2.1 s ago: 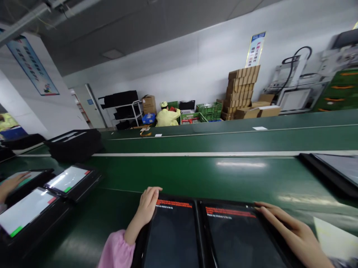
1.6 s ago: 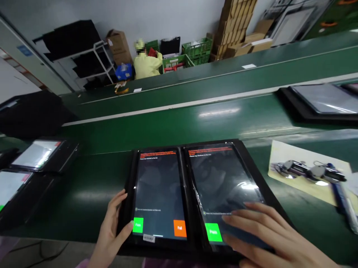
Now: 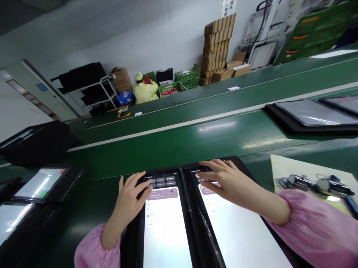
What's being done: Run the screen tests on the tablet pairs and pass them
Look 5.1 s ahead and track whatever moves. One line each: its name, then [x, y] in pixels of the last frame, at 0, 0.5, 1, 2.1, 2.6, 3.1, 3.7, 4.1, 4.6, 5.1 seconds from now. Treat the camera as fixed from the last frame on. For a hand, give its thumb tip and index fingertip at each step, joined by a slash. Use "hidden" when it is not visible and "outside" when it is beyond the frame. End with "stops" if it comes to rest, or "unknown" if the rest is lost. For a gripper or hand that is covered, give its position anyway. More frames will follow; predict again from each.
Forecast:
black foam tray with two tablets: [193, 220] [193, 220] [193, 220] [193, 220] [199, 228] [181, 142] [186, 147] stops
left hand: [147, 188]/[151, 182] [146, 190]/[149, 181] [169, 192]/[171, 180] [160, 202]/[156, 183] [120, 228]/[126, 230] [143, 147]/[144, 153] [175, 184]/[180, 176] [178, 181]/[176, 176] [176, 185]/[174, 177] outside
right hand: [202, 180]/[198, 178] [208, 194]/[196, 187] unknown

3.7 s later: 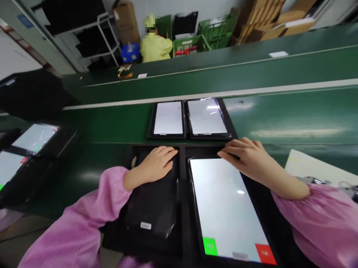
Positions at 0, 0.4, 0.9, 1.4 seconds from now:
left hand: [170, 162]/[177, 155] [173, 160]/[173, 154] [171, 163]/[170, 155] [125, 244]/[141, 229]
right hand: [219, 153]/[222, 157] [227, 153]/[233, 159] [229, 152]/[235, 160] [233, 151]/[238, 160]

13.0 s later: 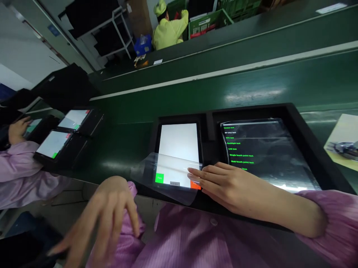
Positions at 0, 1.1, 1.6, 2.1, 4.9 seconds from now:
clear protective film with label: [263, 155] [263, 155] [263, 155] [276, 157] [264, 164]
clear protective film with label: [171, 177] [177, 157] [177, 157] [179, 158] [178, 162]
right hand: [204, 187]/[188, 178] [207, 124]/[204, 119] [280, 193]/[259, 176] [345, 145]/[311, 132] unknown

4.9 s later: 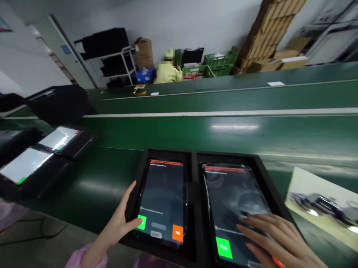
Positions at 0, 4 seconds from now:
left hand: [141, 209]/[134, 181] [177, 184]/[172, 169]

